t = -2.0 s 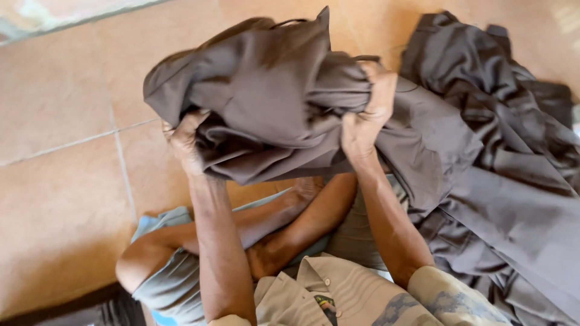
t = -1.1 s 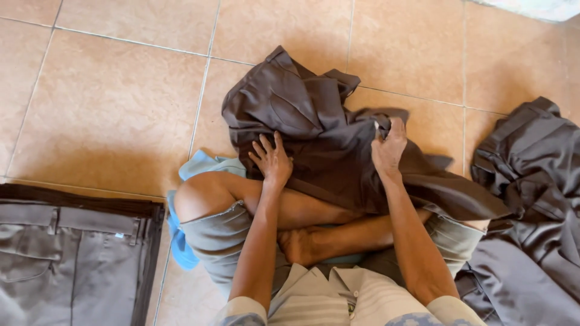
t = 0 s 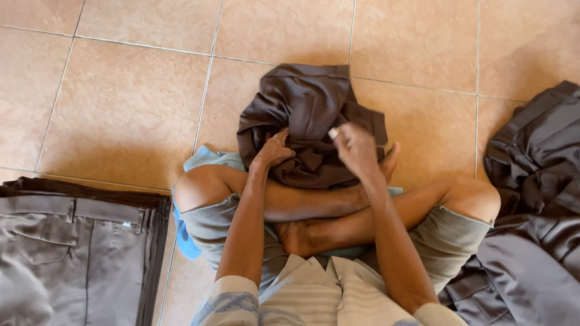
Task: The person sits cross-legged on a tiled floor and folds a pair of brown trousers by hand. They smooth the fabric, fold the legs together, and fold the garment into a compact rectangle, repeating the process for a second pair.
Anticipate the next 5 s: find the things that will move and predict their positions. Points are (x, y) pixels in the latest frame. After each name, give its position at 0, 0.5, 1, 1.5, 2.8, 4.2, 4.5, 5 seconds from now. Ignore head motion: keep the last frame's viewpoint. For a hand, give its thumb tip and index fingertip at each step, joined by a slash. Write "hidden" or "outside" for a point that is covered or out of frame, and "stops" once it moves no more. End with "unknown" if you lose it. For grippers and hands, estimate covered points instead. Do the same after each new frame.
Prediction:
brown trousers: (308, 125) (309, 129) (315, 135) (311, 125) (315, 129) (321, 124) (322, 123) (304, 127)
left hand: (296, 150)/(291, 128) (300, 133)/(292, 132) (266, 78)/(251, 78) (248, 86)/(257, 97) (304, 143)/(304, 140) (366, 153)/(361, 108) (361, 156)/(360, 128) (232, 117)/(236, 117)
right hand: (331, 140)/(334, 135) (330, 156)/(341, 141) (333, 165)/(349, 163) (323, 171)/(322, 160) (350, 129)/(358, 124) (370, 145)/(363, 138) (363, 151)/(352, 140) (365, 143)/(373, 124)

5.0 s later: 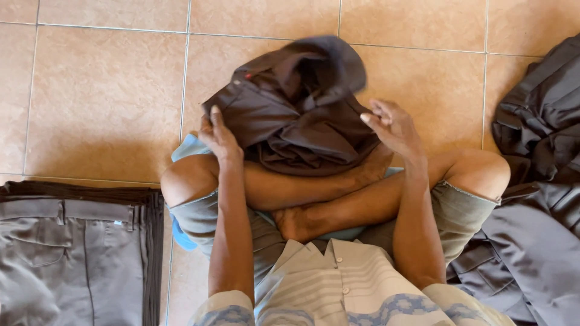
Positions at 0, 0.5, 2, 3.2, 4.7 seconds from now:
brown trousers: (295, 109) (285, 108) (292, 101) (245, 111) (312, 90)
left hand: (217, 104)/(222, 103) (216, 119)/(218, 118) (227, 93)/(229, 90) (190, 102)/(197, 97) (156, 117)/(154, 119)
right hand: (362, 121)/(369, 99) (332, 136)/(337, 129) (358, 95)/(360, 90) (247, 103)/(238, 66) (392, 103)/(410, 117)

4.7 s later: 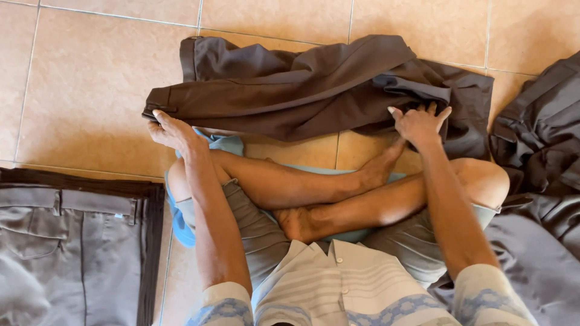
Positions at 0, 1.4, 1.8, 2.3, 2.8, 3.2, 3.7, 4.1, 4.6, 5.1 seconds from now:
brown trousers: (317, 91) (321, 88) (317, 91) (318, 90) (329, 86) (339, 93) (309, 97) (304, 106) (306, 100) (302, 98)
left hand: (159, 108)/(156, 110) (149, 110)/(150, 113) (149, 112)/(147, 121) (149, 121)/(147, 127) (168, 92)/(140, 110) (354, 91)/(363, 71) (224, 72)/(230, 58) (214, 106)/(217, 104) stops
right hand: (394, 108)/(410, 123) (356, 102)/(356, 91) (362, 104)/(363, 100) (378, 89)/(378, 92) (399, 83)/(398, 83) (391, 82)/(389, 82) (372, 91)/(369, 87) (382, 107)/(377, 102) (375, 120)/(377, 95) (377, 104)/(380, 102)

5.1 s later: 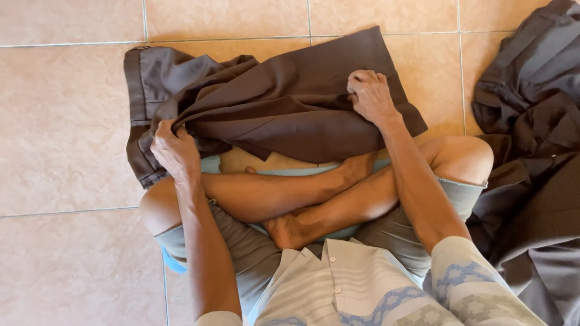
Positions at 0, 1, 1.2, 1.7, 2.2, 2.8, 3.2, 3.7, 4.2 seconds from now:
brown trousers: (270, 104) (257, 101) (257, 103) (271, 110) (272, 104) (264, 100) (265, 101) (271, 97) (256, 95)
left hand: (175, 129)/(178, 128) (176, 133)/(178, 125) (178, 124)/(175, 117) (191, 109)/(192, 104) (204, 117)/(196, 118) (202, 111)/(194, 116) (202, 110)/(193, 115) stops
right hand: (350, 95)/(352, 93) (372, 52)/(362, 40) (406, 16)/(408, 20) (406, 72)/(413, 51) (402, 18)/(394, 20) (377, 61)/(398, 22) (377, 65)/(391, 54) (405, 48)/(411, 34) (378, 10)/(379, 3)

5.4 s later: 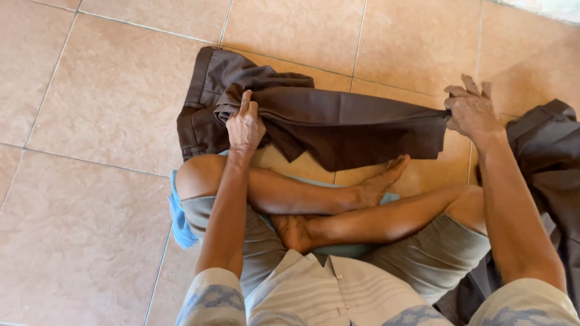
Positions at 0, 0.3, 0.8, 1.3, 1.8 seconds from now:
brown trousers: (299, 116) (302, 122) (282, 60) (276, 100) (282, 102)
left hand: (253, 118)/(253, 114) (261, 122)/(264, 114) (194, 57)/(191, 42) (239, 133)/(239, 125) (263, 123)/(264, 106)
right hand: (456, 124)/(450, 116) (462, 128)/(453, 120) (466, 83)/(461, 78) (405, 135)/(405, 129) (405, 137)/(415, 138)

